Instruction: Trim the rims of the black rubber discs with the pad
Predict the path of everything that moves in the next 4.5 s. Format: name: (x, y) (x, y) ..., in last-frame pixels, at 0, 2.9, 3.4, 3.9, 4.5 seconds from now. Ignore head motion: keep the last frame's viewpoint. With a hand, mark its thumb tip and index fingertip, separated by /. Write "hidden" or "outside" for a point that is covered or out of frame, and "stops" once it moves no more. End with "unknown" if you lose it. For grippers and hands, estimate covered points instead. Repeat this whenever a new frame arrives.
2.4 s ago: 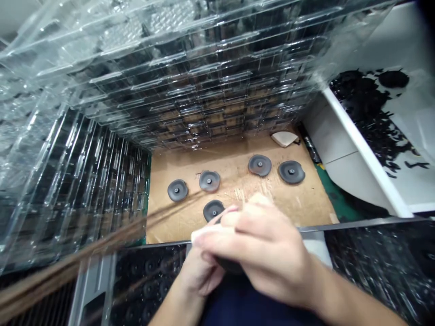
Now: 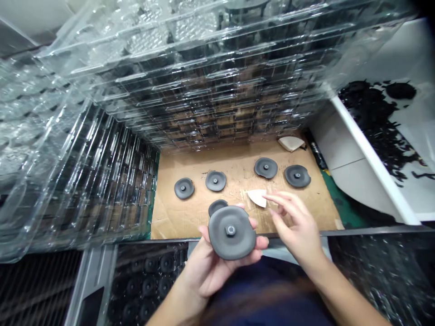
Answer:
white wedge-shaped pad: (258, 197) (255, 194) (255, 194) (255, 194) (223, 223)
black rubber disc: hidden hidden (388, 176) (263, 219) (214, 202)

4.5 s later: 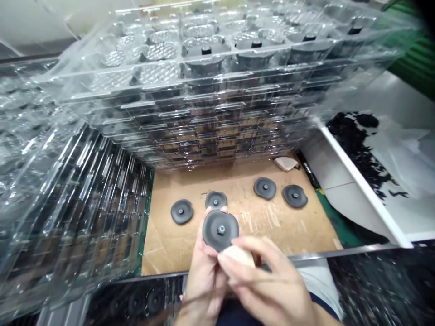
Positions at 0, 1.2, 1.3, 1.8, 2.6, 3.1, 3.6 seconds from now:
white wedge-shaped pad: (237, 259) (267, 254) (267, 253) (264, 239) (252, 217) stops
black rubber disc: (221, 230) (228, 243) (229, 246) (235, 260) (304, 277) hidden hidden
left hand: (216, 238)/(212, 213) (214, 264)/(212, 217) (215, 271)/(212, 219) (241, 287)/(221, 231) (291, 250)/(302, 253) unknown
right hand: (241, 258)/(226, 244) (271, 241)/(258, 237) (268, 244)/(257, 237) (263, 238)/(254, 224) (310, 297)/(303, 246) (392, 213)/(409, 207) unknown

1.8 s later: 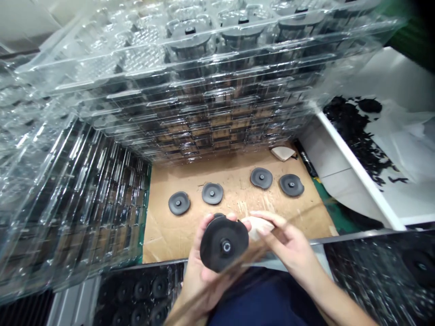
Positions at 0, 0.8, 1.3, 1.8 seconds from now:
white wedge-shaped pad: (258, 227) (248, 207) stops
black rubber disc: (225, 245) (298, 263) hidden hidden
left hand: (227, 268)/(211, 217) (284, 237)/(297, 240) unknown
right hand: (257, 226)/(248, 214) (301, 280)/(296, 233) (390, 200)/(408, 194) unknown

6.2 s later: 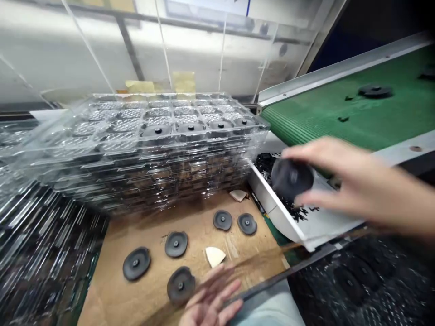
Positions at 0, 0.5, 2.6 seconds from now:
white wedge-shaped pad: (215, 256) (215, 256) (190, 283)
black rubber disc: (292, 178) (212, 314) outside
right hand: (295, 187)/(285, 153) outside/(206, 287) (211, 282)/(191, 296)

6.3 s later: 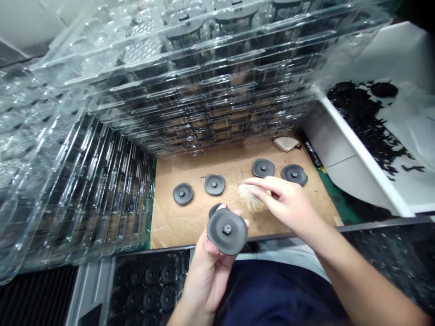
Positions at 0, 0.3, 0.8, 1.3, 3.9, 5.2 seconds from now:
white wedge-shaped pad: (248, 193) (255, 218) (214, 214) (235, 223) hidden hidden
black rubber disc: (227, 231) (226, 225) (224, 237) (241, 242) (252, 263) hidden
left hand: (212, 239)/(225, 209) (213, 234)/(223, 207) (232, 239)/(230, 211) (234, 241)/(242, 212) (241, 241)/(248, 232) unknown
right hand: (250, 196)/(237, 192) (259, 213)/(250, 209) (231, 228)/(213, 220) (266, 222)/(239, 228) (244, 249)/(226, 260) unknown

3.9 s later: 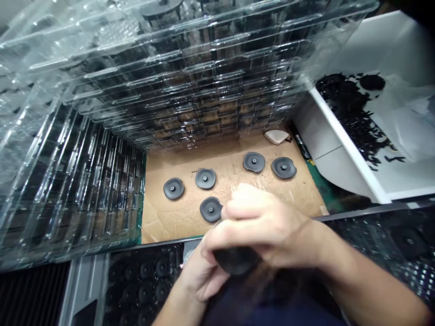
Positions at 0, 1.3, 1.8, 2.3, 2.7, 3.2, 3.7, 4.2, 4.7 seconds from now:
white wedge-shaped pad: hidden hidden (252, 200) (198, 208) (216, 206) (256, 201) (213, 216) (258, 210) (208, 253)
black rubber disc: (236, 254) hidden (223, 231) (220, 230) (218, 229) (213, 236) (222, 242) (218, 231) (217, 237)

